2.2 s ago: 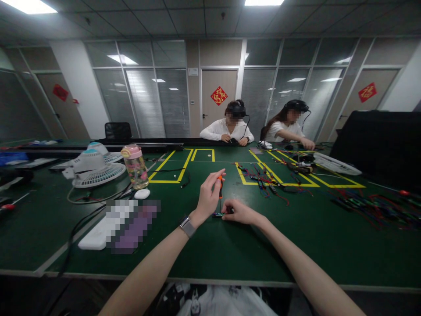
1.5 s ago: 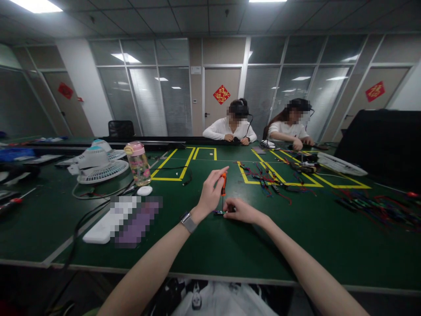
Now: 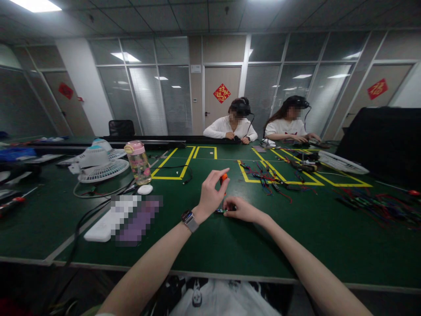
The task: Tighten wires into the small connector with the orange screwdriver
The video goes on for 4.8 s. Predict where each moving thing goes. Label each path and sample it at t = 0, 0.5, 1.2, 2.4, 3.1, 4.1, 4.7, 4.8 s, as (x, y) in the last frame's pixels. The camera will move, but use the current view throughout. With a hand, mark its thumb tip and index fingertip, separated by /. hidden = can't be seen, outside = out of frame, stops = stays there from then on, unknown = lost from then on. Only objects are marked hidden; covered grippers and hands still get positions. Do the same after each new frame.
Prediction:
left hand: (228, 179)/(230, 170) (224, 176)/(229, 169) (225, 177)/(229, 171) (219, 175)/(227, 168) (224, 177)/(229, 170) (224, 178)/(231, 169) (228, 180)/(231, 171) (229, 181)/(229, 176)

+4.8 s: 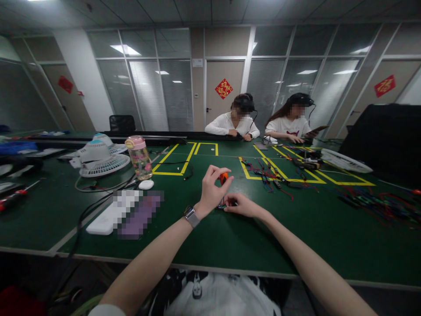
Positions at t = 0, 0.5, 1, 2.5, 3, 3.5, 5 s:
left hand: (231, 177)/(231, 172) (228, 175)/(230, 171) (226, 174)/(231, 166) (223, 173)/(229, 164) (223, 173)/(231, 163) (224, 174)/(231, 165) (229, 177)/(231, 168)

